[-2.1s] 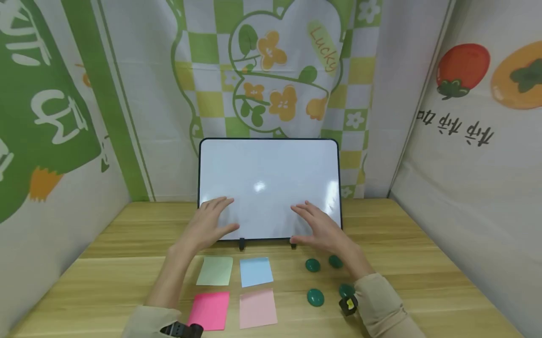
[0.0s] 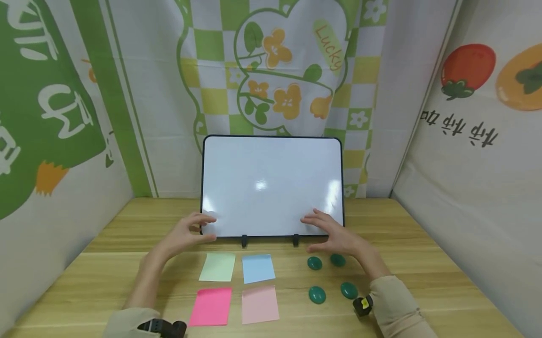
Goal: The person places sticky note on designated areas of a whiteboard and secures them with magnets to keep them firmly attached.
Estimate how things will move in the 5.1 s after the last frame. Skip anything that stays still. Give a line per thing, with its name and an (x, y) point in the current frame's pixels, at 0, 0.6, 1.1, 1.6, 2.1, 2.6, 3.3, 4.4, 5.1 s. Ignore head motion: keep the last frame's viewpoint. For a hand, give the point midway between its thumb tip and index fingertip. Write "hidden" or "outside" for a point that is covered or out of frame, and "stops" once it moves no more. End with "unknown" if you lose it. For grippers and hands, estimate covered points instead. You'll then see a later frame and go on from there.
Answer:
light green sticky note: (218, 268) (218, 268) (218, 268) (218, 268) (218, 267) (215, 268) (212, 264) (210, 258) (211, 252)
left hand: (211, 228) (205, 240) (203, 248) (202, 252) (204, 254) (201, 254) (197, 250) (192, 245) (193, 239)
right hand: (297, 233) (298, 238) (298, 239) (300, 247) (300, 250) (301, 254) (303, 259) (304, 260) (301, 255)

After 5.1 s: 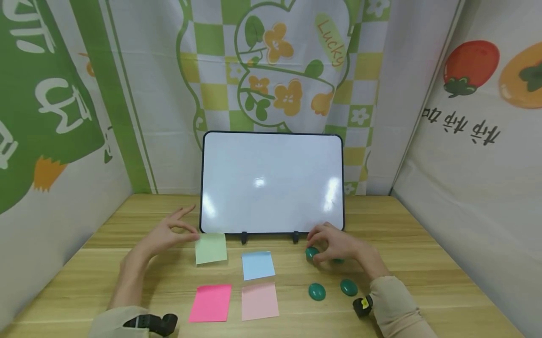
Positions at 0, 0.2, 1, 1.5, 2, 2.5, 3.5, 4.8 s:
light green sticky note: (211, 249) (213, 247) (217, 244) (224, 234) (234, 225) (236, 213) (231, 190) (227, 193)
round green magnet: (313, 253) (312, 252) (307, 243) (303, 234) (296, 223) (289, 216) (284, 220) (268, 208)
left hand: (193, 236) (195, 235) (199, 231) (207, 223) (216, 214) (218, 203) (214, 181) (211, 182)
right hand: (301, 253) (301, 251) (297, 243) (294, 234) (288, 223) (281, 217) (276, 220) (260, 209)

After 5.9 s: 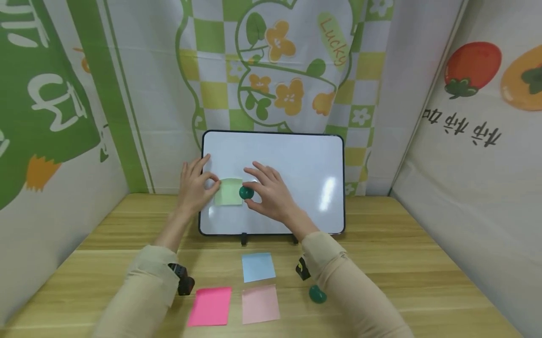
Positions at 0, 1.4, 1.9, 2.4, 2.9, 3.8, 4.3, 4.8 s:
round green magnet: (246, 192) (232, 182) stops
left hand: (211, 182) (212, 179) (213, 179) (213, 179) (213, 179) (216, 178) (223, 183) (227, 186)
right hand: (239, 192) (226, 181) (223, 178) (223, 178) (223, 179) (228, 181) unknown

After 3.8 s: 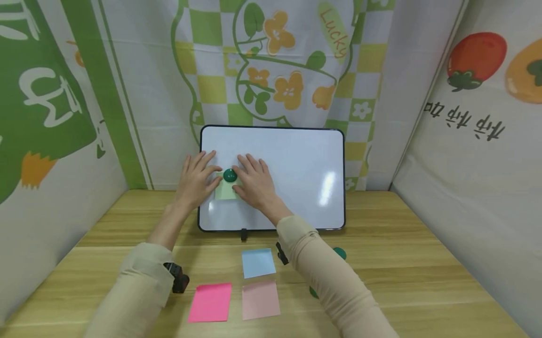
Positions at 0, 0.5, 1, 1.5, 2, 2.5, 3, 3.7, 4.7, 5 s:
left hand: (214, 175) (222, 179) (226, 182) (231, 187) (236, 195) (236, 204) (241, 210) (242, 218) (244, 226) (243, 229)

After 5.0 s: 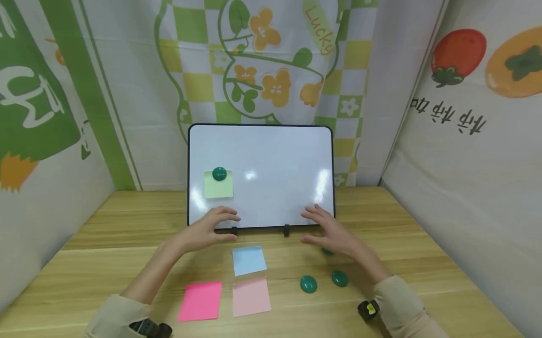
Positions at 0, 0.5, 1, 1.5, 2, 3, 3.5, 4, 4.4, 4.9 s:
light blue sticky note: (249, 260) (249, 260) (249, 260) (249, 260) (249, 260) (240, 267) (242, 267) (243, 263) (245, 258) (244, 253)
round green magnet: (328, 251) (328, 251) (328, 251) (328, 251) (328, 251) (329, 250) (332, 250) (337, 237) (332, 226) (324, 223)
left hand: (232, 228) (231, 235) (231, 242) (229, 247) (231, 250) (228, 251) (228, 250) (229, 247) (229, 243) (228, 239)
right hand: (293, 225) (298, 229) (305, 234) (310, 240) (316, 244) (319, 247) (321, 246) (326, 235) (322, 225) (314, 223)

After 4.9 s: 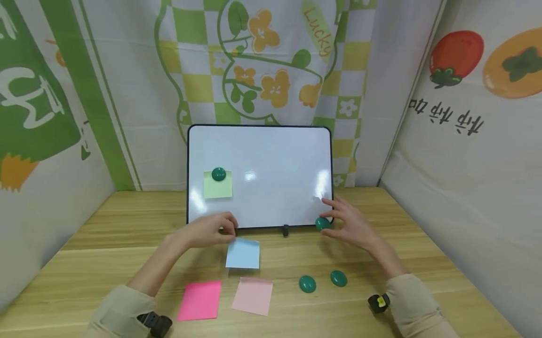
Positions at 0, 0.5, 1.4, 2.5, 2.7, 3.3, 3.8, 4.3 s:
light blue sticky note: (243, 253) (248, 235) (256, 201) (255, 190) (254, 189) (252, 186) stops
round green magnet: (323, 223) (313, 215) (284, 202) (267, 186) (265, 185) (260, 180) stops
left hand: (227, 239) (232, 222) (237, 190) (239, 179) (238, 177) stops
right hand: (313, 223) (302, 216) (276, 203) (259, 187) (257, 184) (253, 180) (251, 176) (249, 176)

